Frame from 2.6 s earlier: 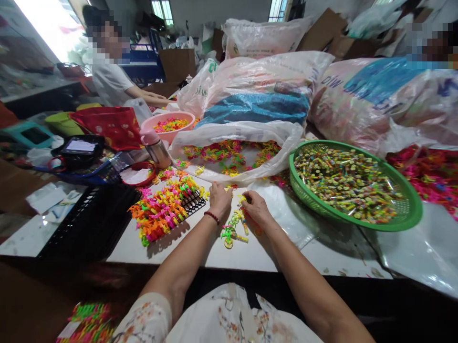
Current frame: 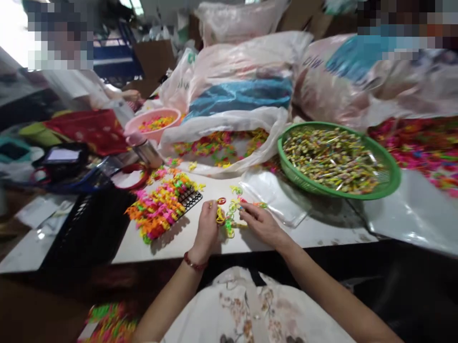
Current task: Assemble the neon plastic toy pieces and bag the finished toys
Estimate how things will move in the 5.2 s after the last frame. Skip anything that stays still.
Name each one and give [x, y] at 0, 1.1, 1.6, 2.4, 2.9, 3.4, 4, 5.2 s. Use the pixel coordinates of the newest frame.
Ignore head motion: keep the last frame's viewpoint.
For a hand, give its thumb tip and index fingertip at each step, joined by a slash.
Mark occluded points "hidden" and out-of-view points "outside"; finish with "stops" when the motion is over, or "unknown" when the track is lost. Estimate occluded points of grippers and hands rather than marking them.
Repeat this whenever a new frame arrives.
yellow plastic bicycle piece: [220, 215] hidden hidden [220, 187] [228, 208] [232, 206] [234, 207] [148, 102]

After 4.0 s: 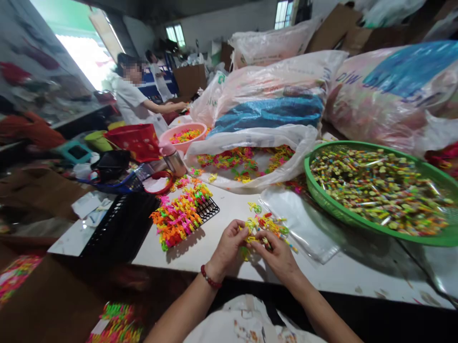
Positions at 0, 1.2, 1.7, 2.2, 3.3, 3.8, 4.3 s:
yellow toy bicycle whistle: hidden [257, 228] [257, 228] [257, 228] [251, 237] [253, 239] [257, 231]
yellow plastic bicycle piece: [251, 228] [182, 122] hidden hidden hidden hidden hidden
left hand: [249, 229]/[246, 229] [194, 134]/[190, 129] unknown
right hand: [252, 241]/[253, 241] [253, 260]/[248, 255] [256, 265]/[248, 258] [267, 251]/[261, 245] [260, 237]/[255, 232] [259, 240]/[253, 233] [262, 233]/[256, 227]

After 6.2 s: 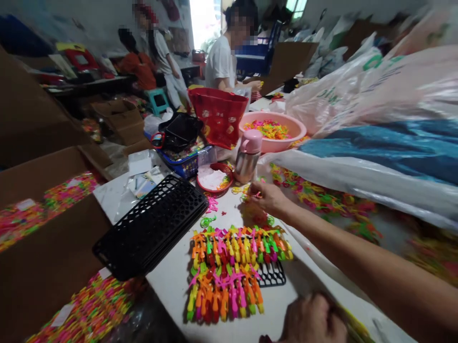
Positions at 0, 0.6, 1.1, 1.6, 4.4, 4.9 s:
left hand: [335, 320]/[337, 318] outside outside outside outside outside/[252, 340]
right hand: [249, 200]/[249, 198] outside outside outside outside outside

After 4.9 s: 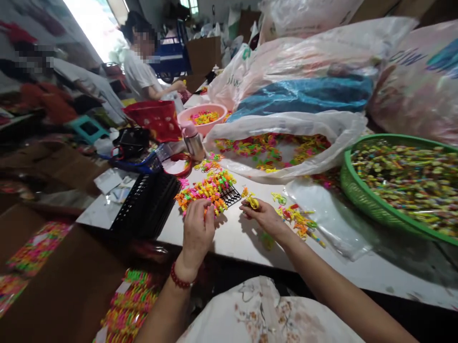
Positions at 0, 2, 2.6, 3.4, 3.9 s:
green toy bicycle whistle: [268, 240] [268, 240] [268, 240] [243, 206] [233, 204]
yellow toy bicycle whistle: [250, 201] [225, 203] hidden hidden hidden
left hand: [211, 210]/[214, 206] [223, 204]/[224, 188] [228, 207]/[231, 199] [228, 207]/[234, 196] [228, 205]/[231, 189]
right hand: [241, 208]/[243, 206] [225, 206]/[221, 207] [291, 230]/[289, 230] [242, 211]/[239, 208] [232, 206]/[227, 206]

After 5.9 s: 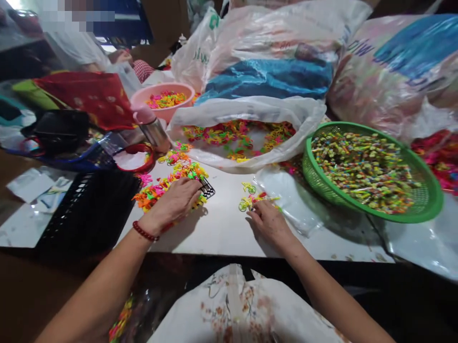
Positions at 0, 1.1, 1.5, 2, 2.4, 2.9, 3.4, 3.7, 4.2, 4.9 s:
orange toy bicycle whistle: [271, 212] [271, 212] [271, 212] [271, 212] [271, 212] [271, 212] [271, 212] [271, 212] [244, 205] [208, 195]
yellow toy bicycle whistle with red wheel: hidden [213, 176] [224, 176] stops
yellow and green toy bicycle whistle: [248, 203] [213, 194] [243, 188] [207, 197] [204, 201] [207, 201] hidden hidden hidden hidden
left hand: [200, 194]/[204, 189] [197, 201]/[203, 185] [197, 200]/[204, 184] [197, 199]/[204, 181] [198, 200]/[207, 184] [204, 206]/[209, 186] [204, 208]/[207, 187] [203, 203]/[211, 192] [202, 201]/[208, 186] [205, 200]/[210, 179]
right hand: [250, 211]/[252, 211] [208, 198]/[210, 199] [232, 190]/[233, 189] [202, 199]/[200, 199] [204, 200]/[200, 200] [204, 201]/[201, 202] [217, 208]/[212, 202] [278, 224]/[279, 224] unknown

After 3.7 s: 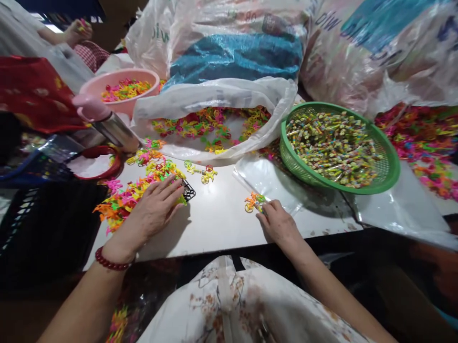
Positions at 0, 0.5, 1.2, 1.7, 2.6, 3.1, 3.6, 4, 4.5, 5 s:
black grid rack of neon toys: [143, 195] [145, 193] [144, 191] [144, 194] [152, 198] [150, 201] [157, 200] [157, 200] [157, 200] [161, 196]
orange toy bicycle whistle: [254, 202] [227, 198] [187, 192] [188, 191] hidden hidden hidden hidden hidden hidden
yellow toy bicycle whistle with red wheel: [203, 172] [203, 172] [203, 172] [203, 172] [203, 172] [215, 182] [227, 192] [231, 196] [220, 189] [206, 186]
left hand: [181, 203]/[188, 190] [180, 201]/[185, 184] [182, 200]/[185, 177] [184, 198]/[187, 178] [192, 207]/[195, 187] [192, 207]/[198, 188] [203, 206]/[203, 185] [203, 204]/[204, 183] [201, 205]/[203, 184] [202, 206]/[203, 179]

